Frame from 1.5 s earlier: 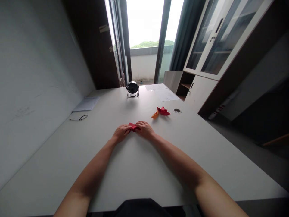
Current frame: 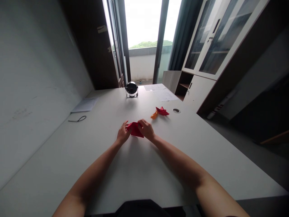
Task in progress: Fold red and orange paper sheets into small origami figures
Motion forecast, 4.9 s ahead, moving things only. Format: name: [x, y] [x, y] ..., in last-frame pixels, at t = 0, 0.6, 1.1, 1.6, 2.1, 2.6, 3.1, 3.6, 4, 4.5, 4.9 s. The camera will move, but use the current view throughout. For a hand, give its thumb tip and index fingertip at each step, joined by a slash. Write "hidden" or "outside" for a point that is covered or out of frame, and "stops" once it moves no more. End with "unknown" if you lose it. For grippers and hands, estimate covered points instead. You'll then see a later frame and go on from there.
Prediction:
left hand: [132, 127]/[128, 121] [131, 127]/[130, 120] [125, 130]/[129, 124] [129, 134]/[132, 126] [131, 135]/[132, 126] [128, 131]/[130, 127] [126, 129]/[129, 129] [129, 131]/[131, 129] [129, 131]/[131, 123] [130, 132]/[133, 129] [131, 135]/[132, 132]
right hand: [139, 124]/[138, 124] [140, 124]/[138, 123] [139, 128]/[134, 126] [135, 133]/[132, 129] [137, 130]/[133, 127] [136, 130]/[134, 129] [137, 127]/[138, 129] [137, 128]/[139, 129] [136, 130]/[138, 128] stops

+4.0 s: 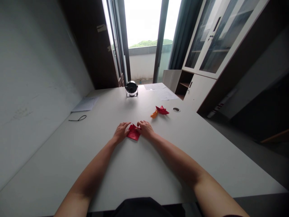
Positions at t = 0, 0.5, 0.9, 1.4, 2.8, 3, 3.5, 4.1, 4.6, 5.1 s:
red origami paper sheet: [134, 133] [134, 134] [136, 133] [137, 132] [138, 132] [134, 124] [131, 126] [130, 128] [128, 126] [130, 128]
left hand: [129, 130]/[131, 123] [130, 131]/[133, 128] [131, 134]/[132, 131] [133, 137]/[133, 133] [132, 129]/[133, 129] [128, 125]/[129, 125] [125, 123]/[128, 124] [127, 125]/[127, 122] [124, 123]/[123, 121] [129, 125]/[129, 124]
right hand: [136, 129]/[138, 127] [135, 130]/[136, 128] [136, 129]/[137, 126] [140, 124]/[142, 124] [138, 123]/[138, 122] [139, 122]/[138, 121] [136, 127]/[135, 126] [134, 132]/[132, 127] [137, 127]/[135, 119] [136, 128]/[136, 128]

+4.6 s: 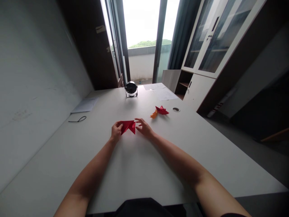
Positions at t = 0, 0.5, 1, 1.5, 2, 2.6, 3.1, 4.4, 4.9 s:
red origami paper sheet: [128, 126] [130, 129] [133, 127] [133, 129] [131, 132] [131, 129] [134, 131] [132, 126] [133, 126]
left hand: [124, 124]/[123, 122] [128, 126]/[129, 125] [133, 129]/[133, 126] [133, 130]/[133, 129] [132, 128]/[132, 130] [129, 125]/[129, 127] [133, 129]/[133, 131] [129, 126]/[130, 127] [130, 127]/[132, 127]
right hand: [137, 127]/[135, 120] [135, 128]/[136, 129] [136, 127]/[138, 128] [135, 128]/[135, 128] [134, 129]/[137, 132] [134, 129]/[135, 130] [137, 123]/[139, 128] [134, 127]/[135, 130] [135, 126]/[136, 130]

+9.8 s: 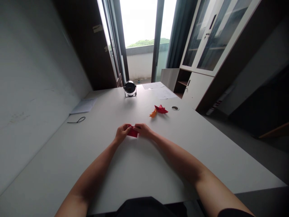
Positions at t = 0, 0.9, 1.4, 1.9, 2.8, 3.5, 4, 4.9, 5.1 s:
red origami paper sheet: [133, 131] [135, 131] [136, 130] [135, 128] [136, 129] [137, 131] [135, 128] [134, 124] [134, 123]
left hand: [131, 128]/[132, 126] [131, 128]/[132, 130] [131, 128]/[132, 131] [131, 127]/[131, 130] [132, 129]/[133, 132] [133, 130]/[133, 132] [131, 128]/[132, 130] [130, 126]/[130, 127] [130, 126]/[130, 127]

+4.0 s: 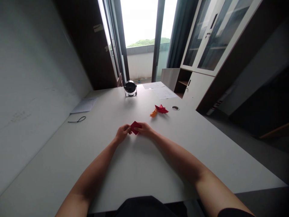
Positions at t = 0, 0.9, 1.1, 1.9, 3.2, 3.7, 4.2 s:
red origami paper sheet: [135, 128] [135, 124] [134, 123] [132, 121] [132, 123] [133, 124] [134, 128]

